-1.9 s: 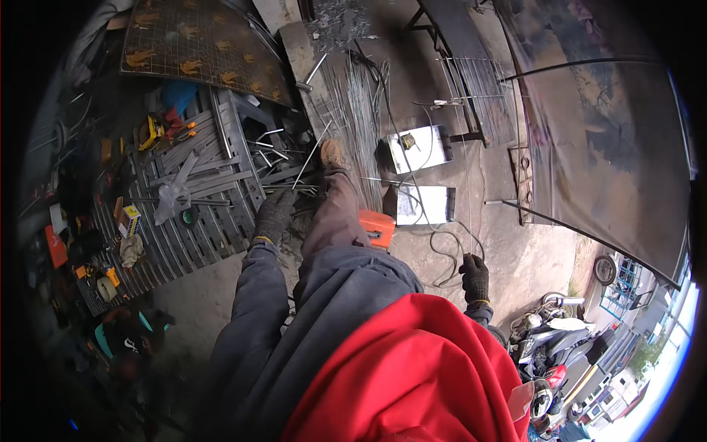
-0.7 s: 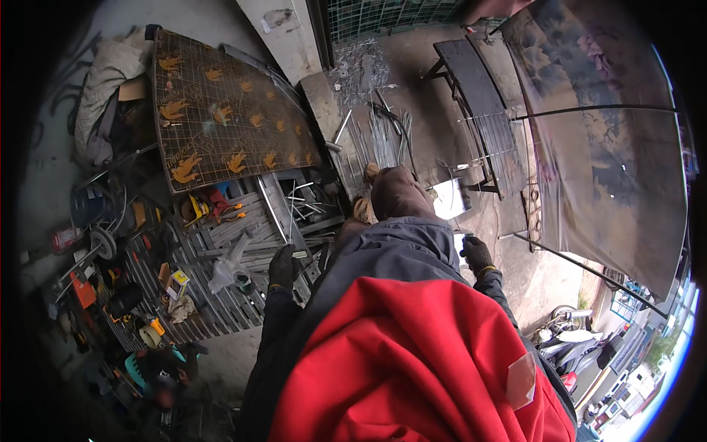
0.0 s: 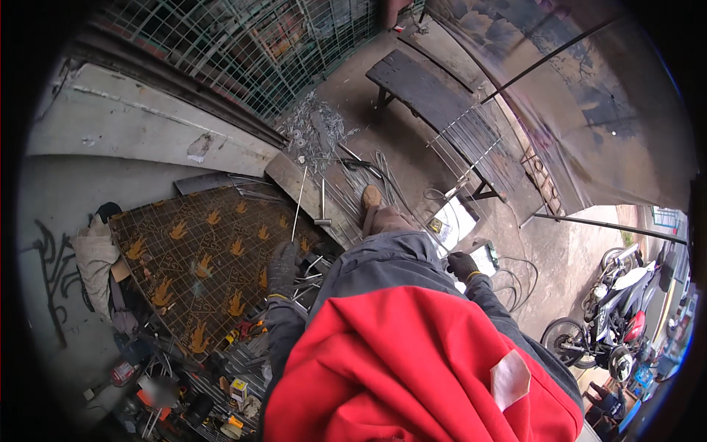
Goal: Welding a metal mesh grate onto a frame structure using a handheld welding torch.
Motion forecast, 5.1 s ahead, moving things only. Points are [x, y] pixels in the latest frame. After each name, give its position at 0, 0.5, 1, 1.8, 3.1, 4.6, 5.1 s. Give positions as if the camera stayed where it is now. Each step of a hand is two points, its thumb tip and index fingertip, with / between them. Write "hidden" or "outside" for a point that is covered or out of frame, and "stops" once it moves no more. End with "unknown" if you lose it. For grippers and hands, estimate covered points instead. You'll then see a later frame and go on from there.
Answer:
thin steel rod: [299, 204] [335, 90] [381, 48] [450, 63] [465, 145] [480, 164] [480, 164]
thin steel rod: [436, 240] [441, 174] [438, 191] [405, 169] [352, 141] hidden [485, 157]
wire mesh grate: [466, 146] [466, 146] [466, 146] [466, 146] [466, 146] [477, 125] [487, 119]
left hand: [294, 243]/[297, 248] [310, 116]/[311, 118] [351, 39]/[346, 45] [432, 30]/[434, 35] [487, 125]/[487, 129] [453, 122]/[463, 129] [453, 115]/[455, 119]
right hand: [448, 254]/[446, 260] [444, 205]/[440, 209] [404, 203]/[403, 208] [356, 166]/[352, 169] [334, 116]/[331, 114] [340, 123]/[339, 122] [423, 150]/[427, 157]

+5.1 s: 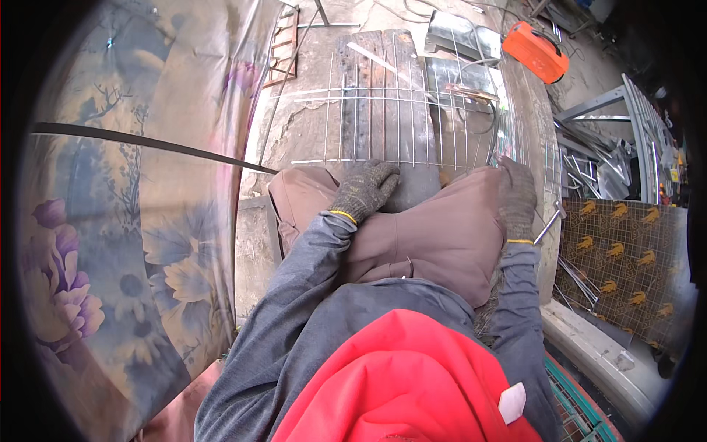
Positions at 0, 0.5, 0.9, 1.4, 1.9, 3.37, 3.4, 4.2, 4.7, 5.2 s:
thin steel rod: [370, 98] [370, 98] [370, 98] [370, 98] [370, 98] [382, 115] stops
thin steel rod: [414, 85] [379, 144] [420, 144] [437, 130] [402, 127] [420, 140] stops
wire mesh grate: [381, 116] [386, 114] [403, 117] [413, 117] [388, 111] [384, 121] [382, 121] [381, 123] [385, 120] [388, 121]
left hand: [395, 179]/[393, 172] [383, 179]/[382, 172] [377, 178]/[376, 173] [390, 135]/[386, 126] [401, 149]/[397, 128] [419, 121]/[414, 97] stops
right hand: [504, 172]/[503, 160] [410, 152]/[404, 139] [422, 154]/[423, 143] [452, 174]/[454, 165] [456, 174]/[455, 164] [431, 122]/[433, 104] [432, 123]/[433, 106] [431, 122]/[437, 105] [430, 119]/[435, 102] [481, 107]/[483, 104]

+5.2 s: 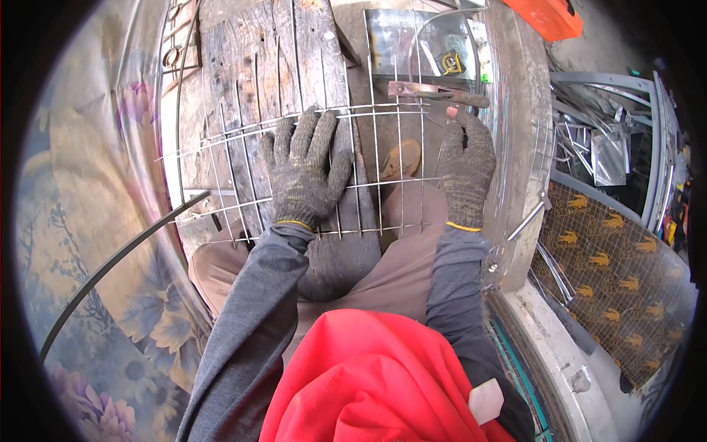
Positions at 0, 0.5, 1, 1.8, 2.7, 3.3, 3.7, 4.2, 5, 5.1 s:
thin steel rod: [298, 120] [302, 118] [301, 118] [303, 117] [302, 119] [305, 115] [309, 114] [311, 114] [305, 111] [304, 110]
right hand: [450, 122]/[454, 112] [409, 143]/[423, 129] [428, 115]/[434, 116] [426, 111]/[431, 119] [476, 118]/[468, 125] [398, 135]/[407, 110] [364, 152]/[387, 115] stops

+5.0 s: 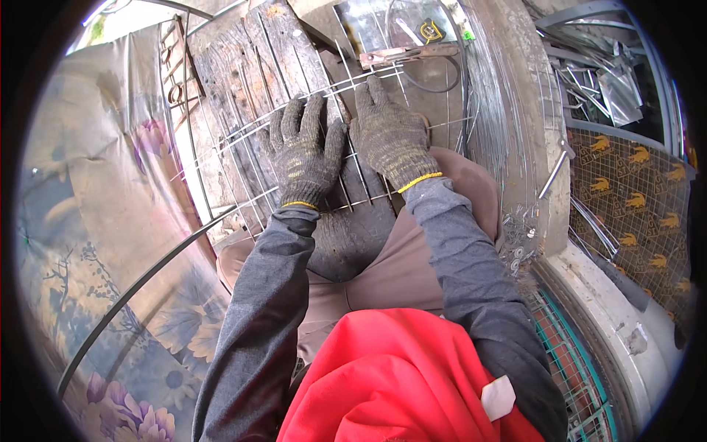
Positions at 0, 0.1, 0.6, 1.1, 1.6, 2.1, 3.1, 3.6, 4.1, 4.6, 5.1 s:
thin steel rod: [300, 107] [299, 106] [298, 106] [298, 106] [300, 103] [299, 103] [306, 101] [315, 100] [303, 103] [312, 99] [318, 89]
wire mesh grate: [306, 127] [305, 126] [304, 126] [304, 125] [307, 123] [307, 123] [326, 124] [330, 120] [323, 121] [335, 119] [337, 111]
welding electrode holder: hidden hidden hidden hidden hidden hidden [479, 192] [480, 196] [538, 204] [508, 212] [505, 219]
left hand: [339, 127]/[319, 100] [338, 126]/[316, 99] [351, 120]/[340, 89] [350, 122]/[344, 90] [351, 123]/[348, 90] [351, 123]/[346, 88] [337, 126]/[335, 91] [346, 130]/[340, 95] [346, 122]/[341, 88] [345, 118]/[338, 84] [337, 115]/[331, 82]
right hand: [360, 124]/[368, 89] [359, 124]/[366, 88] [357, 126]/[366, 91] [357, 125]/[365, 90] [355, 123]/[365, 88] [354, 121]/[365, 85] [482, 197]/[477, 205] [483, 188]/[475, 191] [540, 196]/[529, 196] [523, 202]/[514, 196] [519, 210]/[507, 212]

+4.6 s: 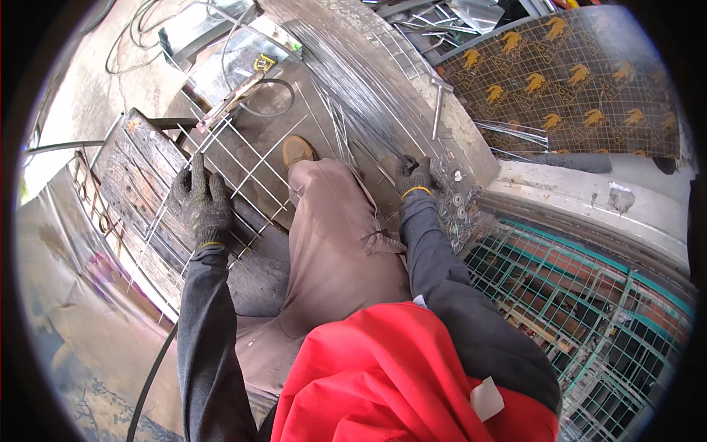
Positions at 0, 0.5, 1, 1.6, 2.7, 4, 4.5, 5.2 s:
thin steel rod: [186, 177] [186, 167] [183, 183] [175, 191] [171, 196] [182, 183] stops
wire mesh grate: [210, 182] [208, 175] [199, 199] [195, 203] [188, 207] [202, 197] stops
welding electrode holder: [418, 171] [418, 178] [431, 107] [364, 186] [573, 146] [369, 188] [358, 185] [355, 185]
right hand: [426, 154]/[415, 153] [425, 163]/[419, 172] [398, 129]/[413, 102] [370, 207]/[375, 177] [566, 156]/[581, 140] [366, 210]/[378, 181] [361, 205]/[371, 180] [358, 204]/[366, 173]

